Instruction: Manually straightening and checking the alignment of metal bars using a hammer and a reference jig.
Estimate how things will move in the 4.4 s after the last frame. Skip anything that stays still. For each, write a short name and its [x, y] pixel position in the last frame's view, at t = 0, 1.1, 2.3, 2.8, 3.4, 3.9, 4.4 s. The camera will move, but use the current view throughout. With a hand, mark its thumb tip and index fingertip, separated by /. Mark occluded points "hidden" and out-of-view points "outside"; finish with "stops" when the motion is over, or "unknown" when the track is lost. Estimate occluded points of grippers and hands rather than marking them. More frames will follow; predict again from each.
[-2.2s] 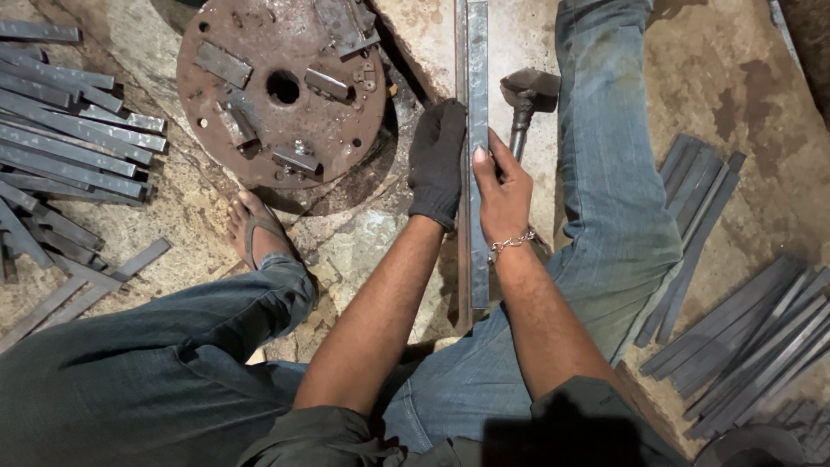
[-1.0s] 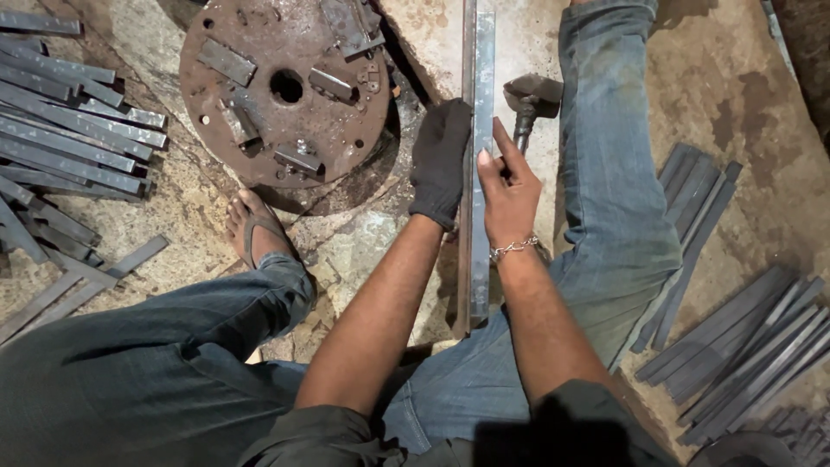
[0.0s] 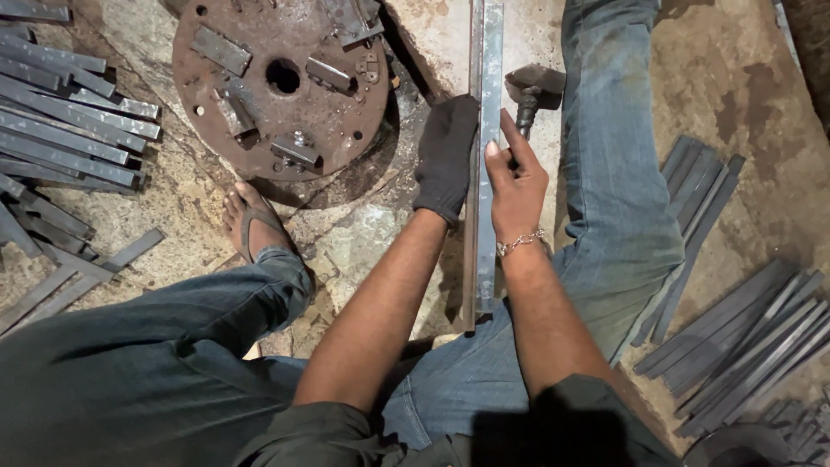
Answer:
flat grey steel bar: [489, 145] [455, 168] [301, 86] [299, 93] stops
rusty brown reference bar: [472, 158] [431, 204] [427, 234] stops
metal-handled hammer: [525, 117] [525, 117] [525, 117] [519, 112] [403, 128] [352, 190] [366, 176]
left hand: [467, 105]/[469, 103] [433, 177]/[419, 180] [261, 176]/[254, 178] [283, 184]/[274, 182] [284, 188]/[275, 186] [279, 184]/[280, 195] [279, 179]/[275, 189]
right hand: [489, 150]/[505, 114] [451, 167]/[458, 143] [303, 107]/[292, 108] [482, 147]/[510, 123] [381, 187]/[405, 185] [344, 236]/[367, 227] [349, 221]/[373, 213]

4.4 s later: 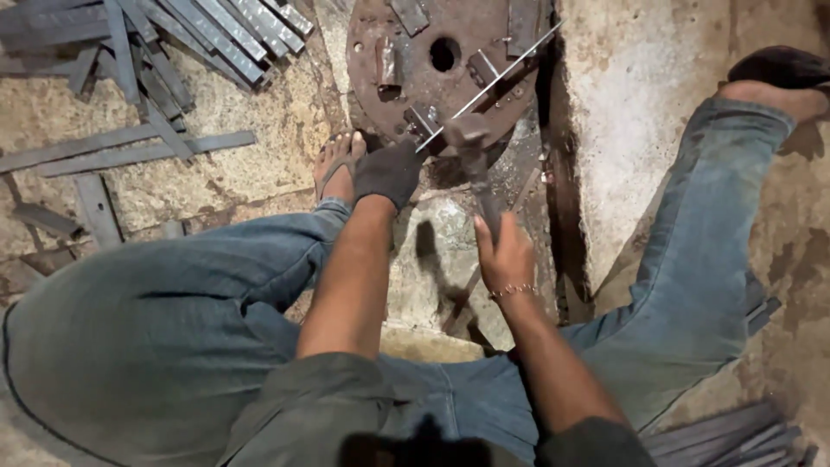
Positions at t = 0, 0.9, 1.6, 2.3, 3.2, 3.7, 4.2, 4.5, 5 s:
flat grey steel bar: [488, 88] [474, 97] [477, 91] [467, 114] [592, 107] [652, 130] [635, 162] stops
metal-handled hammer: [480, 179] [463, 171] [492, 169] [482, 159] [627, 218] [675, 163] [690, 130] [669, 149] [668, 168]
left hand: [424, 150]/[409, 155] [407, 168]/[376, 136] [415, 164]/[404, 152] [406, 184]/[390, 180] [517, 213]/[514, 206] [595, 196]/[574, 220] [582, 220]/[567, 245] [580, 226]/[565, 248] [578, 223]/[554, 236]
right hand: [478, 221]/[495, 222] [466, 210]/[486, 215] [487, 214]/[502, 219] [482, 196]/[502, 202] [601, 228]/[601, 247] [640, 200]/[635, 214] [657, 172]/[661, 186] [643, 181]/[644, 198] [643, 198]/[646, 215]

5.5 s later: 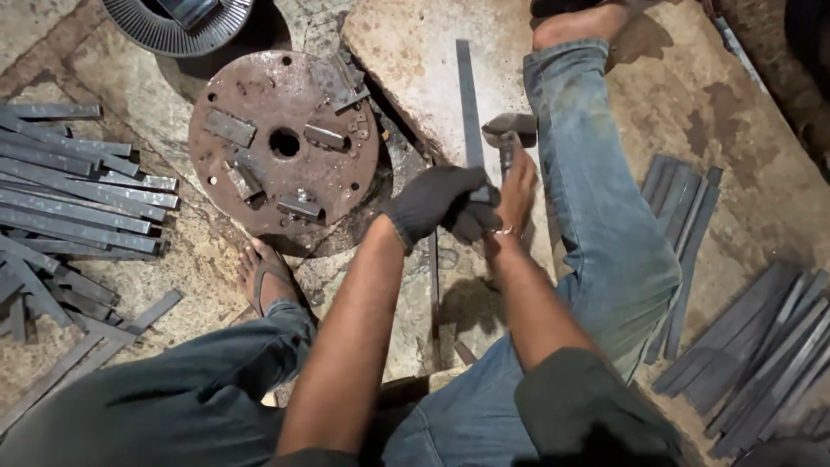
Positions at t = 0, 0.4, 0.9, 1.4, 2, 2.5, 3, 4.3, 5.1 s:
flat grey steel bar: [471, 123] [543, 142] [486, 119] [499, 131] [466, 119] [467, 150] [467, 158] [460, 110] [474, 92]
metal-handled hammer: [507, 156] [515, 160] [515, 160] [515, 160] [507, 165] [526, 122] [509, 137] [501, 160] [499, 149]
left hand: [481, 172]/[492, 198] [458, 155]/[432, 132] [479, 182]/[477, 192] [493, 150]/[518, 175] [444, 169]/[469, 191] [450, 235]/[452, 249] [448, 235]/[451, 254] [447, 178]/[451, 191] [465, 138]/[491, 162]
right hand: [492, 173]/[527, 147] [525, 145]/[526, 141] [492, 175]/[502, 163] [528, 177]/[523, 161] [491, 218]/[513, 208] [500, 164]/[512, 167] [490, 183]/[503, 188] [485, 192]/[493, 208] [473, 190]/[475, 188]

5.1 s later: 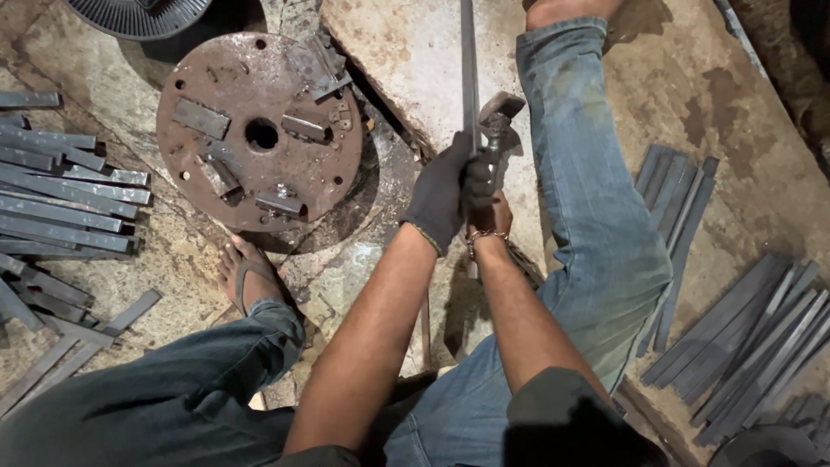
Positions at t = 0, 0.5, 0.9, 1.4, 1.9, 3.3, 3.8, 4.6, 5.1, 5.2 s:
flat grey steel bar: [469, 84] [466, 89] [465, 116] [460, 189] [464, 146] [460, 175] [454, 125] [514, 163] [470, 117] [473, 115]
metal-handled hammer: [495, 140] [516, 127] [486, 132] [482, 123] [506, 131] [476, 116] [505, 152] [517, 161] stops
left hand: [461, 133]/[489, 158] [451, 182]/[449, 196] [454, 225]/[452, 226] [457, 300]/[446, 296] [457, 251]/[463, 256] [463, 253]/[465, 272] [448, 198]/[463, 218] [451, 228]/[450, 220] [453, 168]/[483, 202] [457, 158]/[491, 188]
right hand: [470, 184]/[472, 181] [488, 180]/[501, 186] [470, 181]/[488, 186] [479, 162]/[498, 166] [490, 175]/[504, 192] [474, 163]/[493, 172] [493, 194]/[514, 198] [515, 158]/[524, 168] [510, 165]/[518, 148] [513, 163]/[521, 148]

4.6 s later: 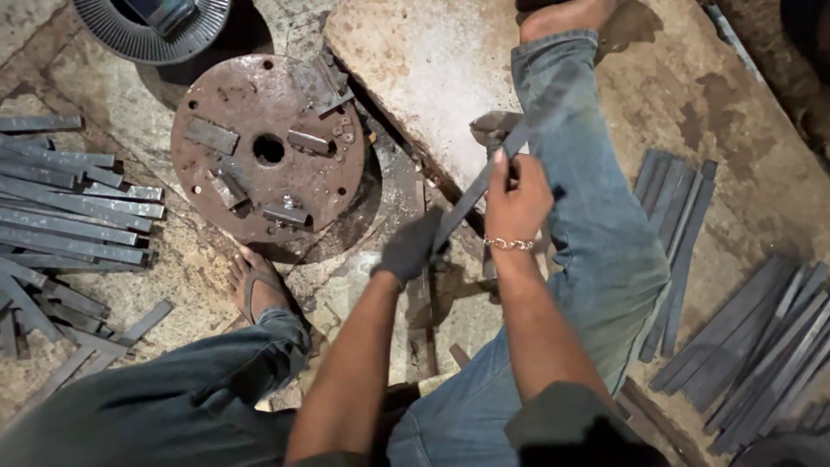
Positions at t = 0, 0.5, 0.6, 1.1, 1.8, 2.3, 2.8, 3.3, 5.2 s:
flat grey steel bar: [499, 162] [457, 120] [459, 118] [458, 104] [442, 112] [451, 137] [450, 173] [450, 177] hidden
metal-handled hammer: [497, 156] [497, 156] [497, 156] [496, 160] [490, 119] [482, 121] [477, 124] [481, 135] hidden
left hand: [442, 226]/[442, 220] [442, 169]/[472, 201] [446, 159]/[478, 187] [453, 140]/[485, 153] [428, 194]/[446, 224] [434, 215]/[451, 241] [451, 250]/[459, 272] [452, 255]/[455, 281] [401, 196]/[398, 194]
right hand: [498, 156]/[507, 165] [494, 163]/[502, 148] [498, 162]/[506, 148] [471, 208]/[506, 198] [471, 176]/[480, 182] [469, 167]/[483, 171] [473, 162]/[487, 171] [474, 168]/[487, 183] unknown

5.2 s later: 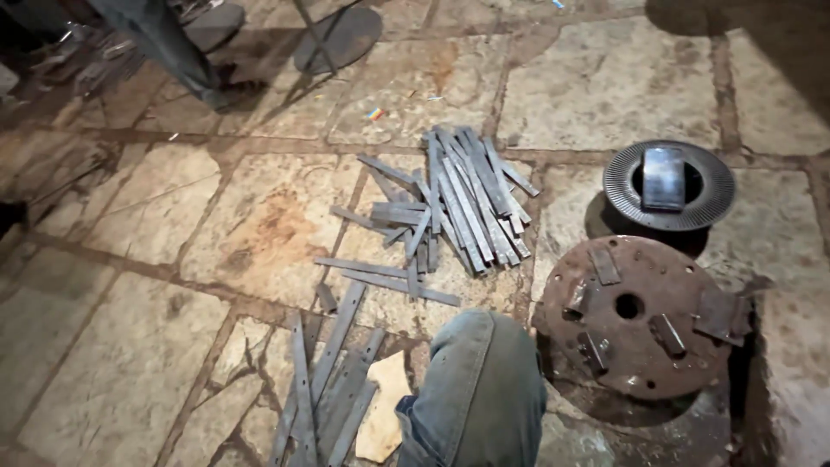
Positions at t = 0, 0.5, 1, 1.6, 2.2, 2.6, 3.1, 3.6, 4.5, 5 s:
left hand: [702, 465]/[696, 457] outside outside outside [549, 376]/[551, 358] [525, 344]/[523, 327] [522, 356]/[523, 327] [526, 357]/[526, 328] [696, 452]/[688, 456] [744, 448]/outside

